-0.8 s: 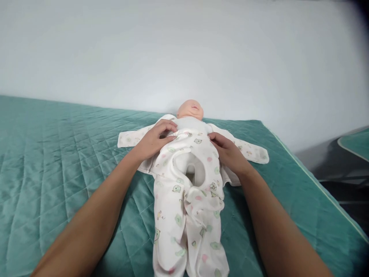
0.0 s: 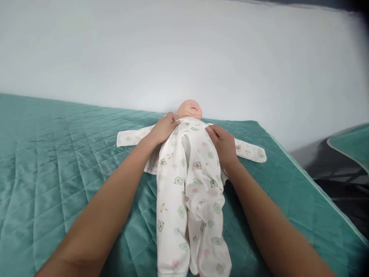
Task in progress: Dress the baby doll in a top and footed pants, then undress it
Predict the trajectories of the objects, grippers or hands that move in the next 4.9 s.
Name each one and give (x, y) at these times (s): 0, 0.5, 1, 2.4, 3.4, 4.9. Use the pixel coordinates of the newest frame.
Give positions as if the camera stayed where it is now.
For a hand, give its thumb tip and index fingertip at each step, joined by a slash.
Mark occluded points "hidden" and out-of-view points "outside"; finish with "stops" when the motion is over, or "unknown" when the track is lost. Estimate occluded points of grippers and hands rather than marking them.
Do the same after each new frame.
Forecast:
baby doll: (190, 152) (192, 151) (191, 152) (193, 175) (193, 175) (195, 166)
left hand: (179, 121)/(176, 123) (178, 119)/(177, 119) (175, 121)/(182, 121) (158, 259)/(166, 251) (144, 240)/(143, 246) (166, 176)/(170, 174)
right hand: (207, 128)/(204, 132) (207, 123)/(205, 130) (207, 126)/(200, 124) (194, 255)/(185, 253) outside/(226, 250) (214, 180)/(208, 171)

